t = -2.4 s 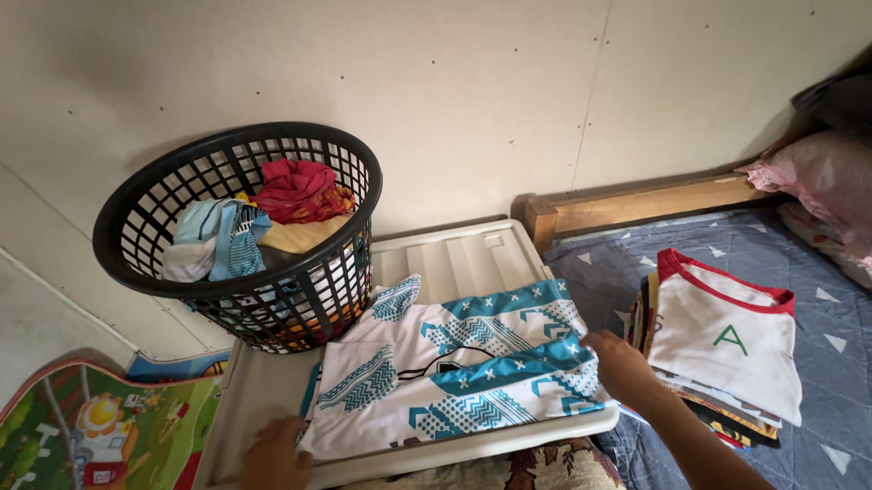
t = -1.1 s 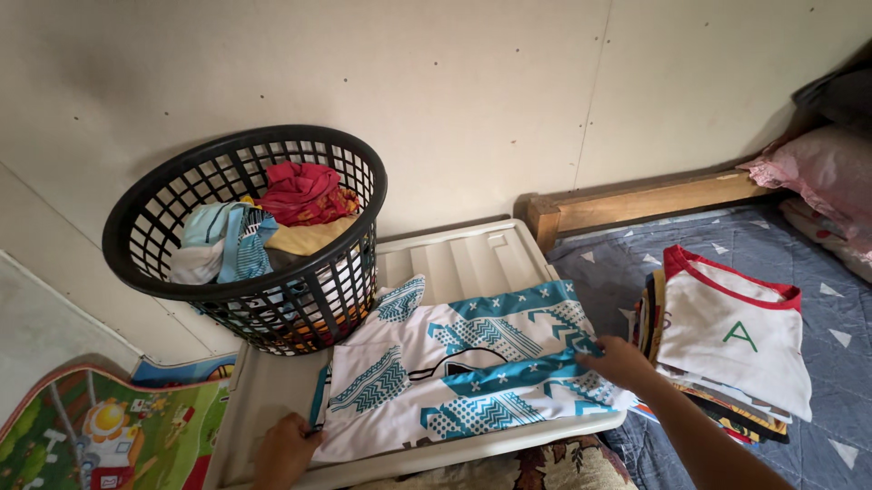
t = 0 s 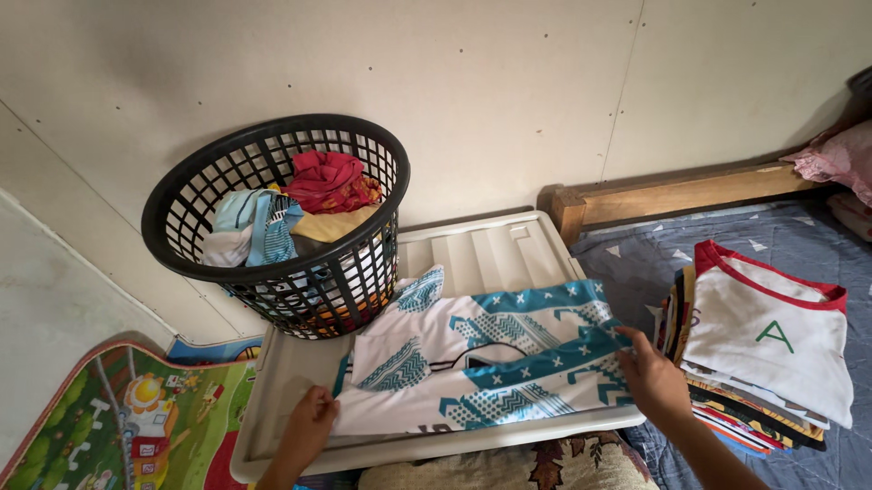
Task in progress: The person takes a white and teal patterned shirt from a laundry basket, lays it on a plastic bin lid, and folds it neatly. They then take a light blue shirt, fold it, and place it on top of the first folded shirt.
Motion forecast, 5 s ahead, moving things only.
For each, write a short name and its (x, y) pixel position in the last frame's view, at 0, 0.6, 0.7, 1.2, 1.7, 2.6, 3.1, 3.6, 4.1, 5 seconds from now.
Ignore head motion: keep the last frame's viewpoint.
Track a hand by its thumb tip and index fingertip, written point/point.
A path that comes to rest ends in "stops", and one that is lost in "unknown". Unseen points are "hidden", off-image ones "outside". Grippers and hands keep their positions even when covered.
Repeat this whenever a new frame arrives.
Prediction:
white and teal patterned shirt: (474, 358) (477, 374) (478, 374) (478, 373) (479, 372) (477, 367) (480, 369) (473, 349) (481, 340) (475, 350)
left hand: (337, 402)/(331, 403) (338, 440)/(323, 440) (338, 439)/(323, 439) (333, 432)/(322, 429) (337, 463)/(343, 441) (331, 436)/(335, 426) (408, 365)/(405, 341) (410, 350)/(395, 327) (536, 404)/(538, 384) (380, 442)/(385, 411)
right hand: (619, 356)/(620, 332) (624, 402)/(632, 369) (625, 407)/(626, 373) (636, 413)/(635, 380) (647, 423)/(630, 399) (646, 395)/(625, 384) (557, 358)/(550, 331) (557, 319)/(554, 297) (582, 316)/(575, 306) (619, 398)/(600, 379)

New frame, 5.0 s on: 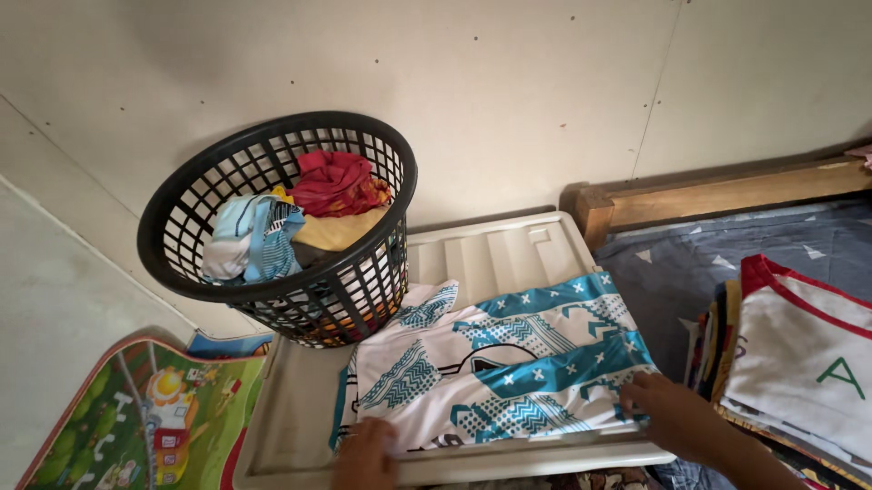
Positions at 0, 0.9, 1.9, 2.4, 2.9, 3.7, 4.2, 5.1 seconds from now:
white and teal patterned shirt: (488, 367) (486, 383) (502, 376) (510, 380) (504, 380) (493, 377) (487, 377) (506, 381)
left hand: (386, 461)/(391, 428) (345, 433)/(339, 422) (373, 352)/(372, 347) (361, 378)/(360, 385) (376, 377)/(365, 375) (438, 414)/(422, 376) (421, 357)/(410, 327) (416, 308)/(416, 312)
right hand: (647, 431)/(626, 408) (661, 422)/(638, 417) (433, 357)/(438, 342) (455, 377)/(442, 370) (428, 379)/(436, 376) (448, 420)/(448, 378) (494, 375)/(492, 349) (604, 290)/(599, 287)

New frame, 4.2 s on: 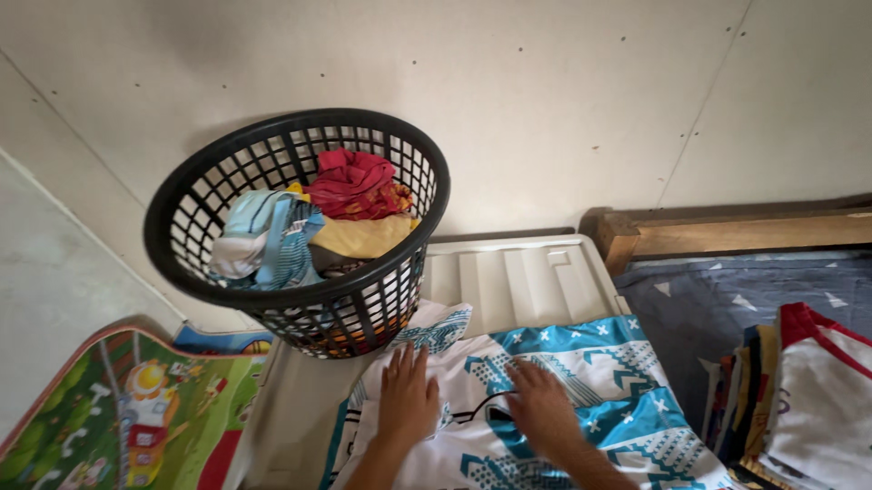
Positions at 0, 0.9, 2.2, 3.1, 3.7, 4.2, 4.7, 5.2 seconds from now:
white and teal patterned shirt: (501, 406) (520, 411) (513, 434) (515, 429) (499, 424) (498, 424) (532, 421) (518, 424)
left hand: (433, 379)/(422, 345) (426, 323)/(425, 326) (361, 489)/(381, 465) (352, 380)/(350, 387) (339, 389)/(333, 394) (335, 388)/(333, 383) (348, 388)/(349, 376) (350, 384)/(359, 378)
right hand: (509, 404)/(507, 375) (630, 322)/(624, 318) (690, 431)/(676, 433) (647, 372)/(661, 372) (647, 347)/(658, 348) (641, 352)/(642, 333) (465, 399)/(451, 399) outside/(370, 478)

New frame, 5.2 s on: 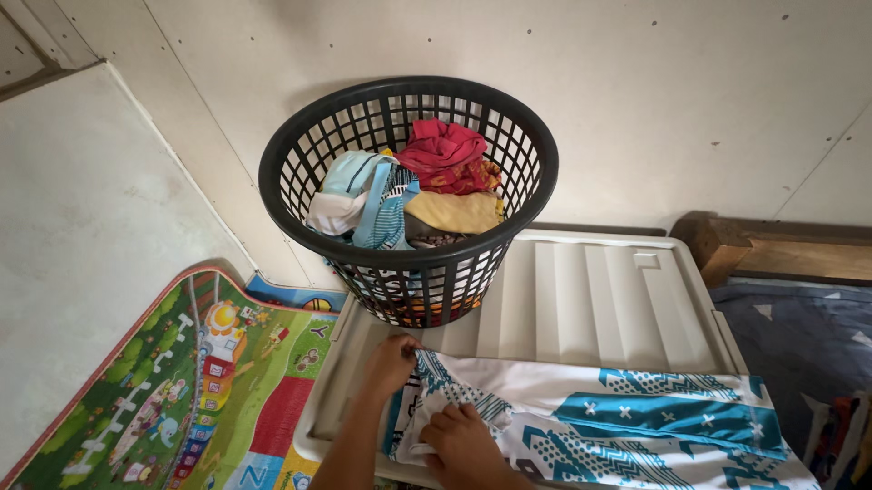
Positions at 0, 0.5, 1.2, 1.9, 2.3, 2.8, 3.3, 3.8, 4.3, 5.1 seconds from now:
white and teal patterned shirt: (579, 425) (580, 425) (579, 424) (573, 424) (546, 414) (557, 421) (563, 428) (548, 415) (543, 419) (552, 415)
left hand: (410, 353)/(419, 348) (402, 352)/(418, 344) (425, 365)/(438, 390) (436, 389)/(424, 379) (484, 404)/(490, 383) (518, 418)/(526, 411) (525, 426)/(529, 418) (557, 479)/(557, 459) (500, 427)/(510, 410) (409, 340)/(402, 342)
right hand: (433, 465)/(425, 445) (471, 447)/(451, 428) (480, 388)/(485, 380) (487, 399)/(496, 378) (578, 405)/(575, 396) (740, 454)/(724, 437) (773, 439)/(754, 440) (725, 404)/(742, 385) (714, 373)/(726, 381) (719, 372)/(732, 379)

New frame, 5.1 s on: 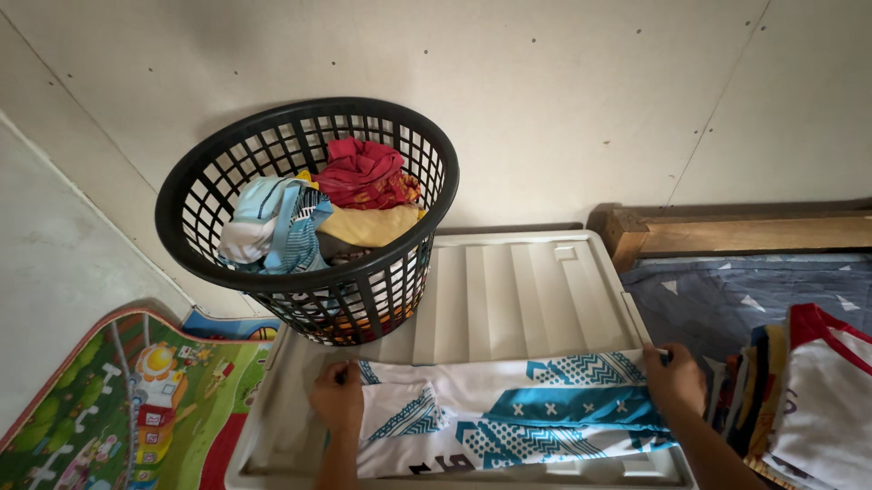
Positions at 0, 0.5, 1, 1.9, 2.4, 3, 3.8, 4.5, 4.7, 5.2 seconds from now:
white and teal patterned shirt: (501, 412) (491, 407) (504, 405) (496, 412) (492, 415) (490, 415) (441, 404) (438, 409) stops
left hand: (353, 360)/(348, 362) (348, 363)/(342, 367) (369, 398)/(363, 377) (422, 409)/(406, 367) (581, 434)/(564, 382) (579, 434)/(569, 390) (460, 392)/(472, 382) (459, 418)/(450, 385) (465, 428)/(455, 393) (461, 435)/(458, 393)
right hand: (647, 347)/(660, 351) (645, 347)/(662, 347) (646, 359)/(659, 380) (655, 383)/(665, 359) (648, 401)/(646, 373) (646, 396)/(654, 357) (505, 407)/(500, 353) (534, 413)/(527, 373) (511, 425)/(516, 383) (528, 366)/(530, 362)

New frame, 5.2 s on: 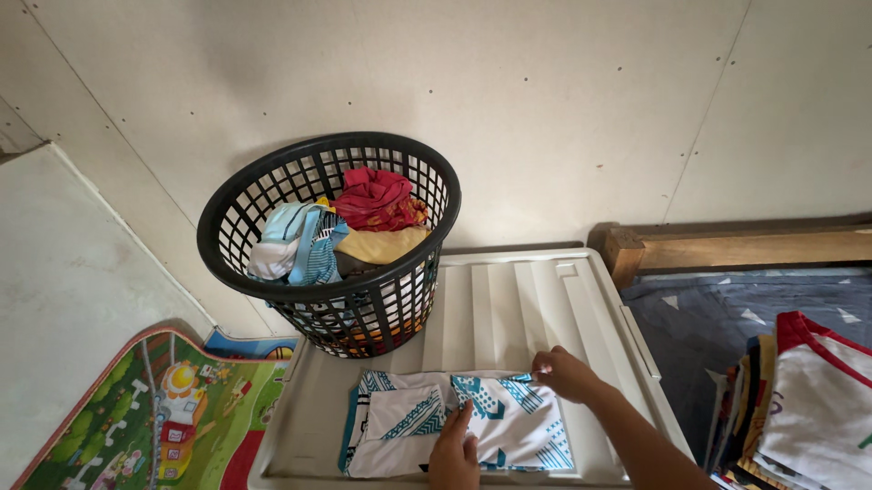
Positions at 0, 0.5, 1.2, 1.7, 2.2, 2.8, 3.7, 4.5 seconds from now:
left hand: (471, 440)/(468, 399) (452, 407)/(452, 375) (488, 365)/(481, 366) (463, 348)/(465, 339) (511, 415)/(505, 387) (504, 419)/(492, 378) (513, 413)/(500, 376) (513, 416)/(502, 377)
right hand: (534, 374)/(536, 370) (548, 359)/(544, 356) (478, 464)/(465, 449) (525, 393)/(521, 388) (513, 417)/(521, 380) (524, 397)/(542, 355) (540, 375)/(551, 372) (533, 447)/(534, 439)

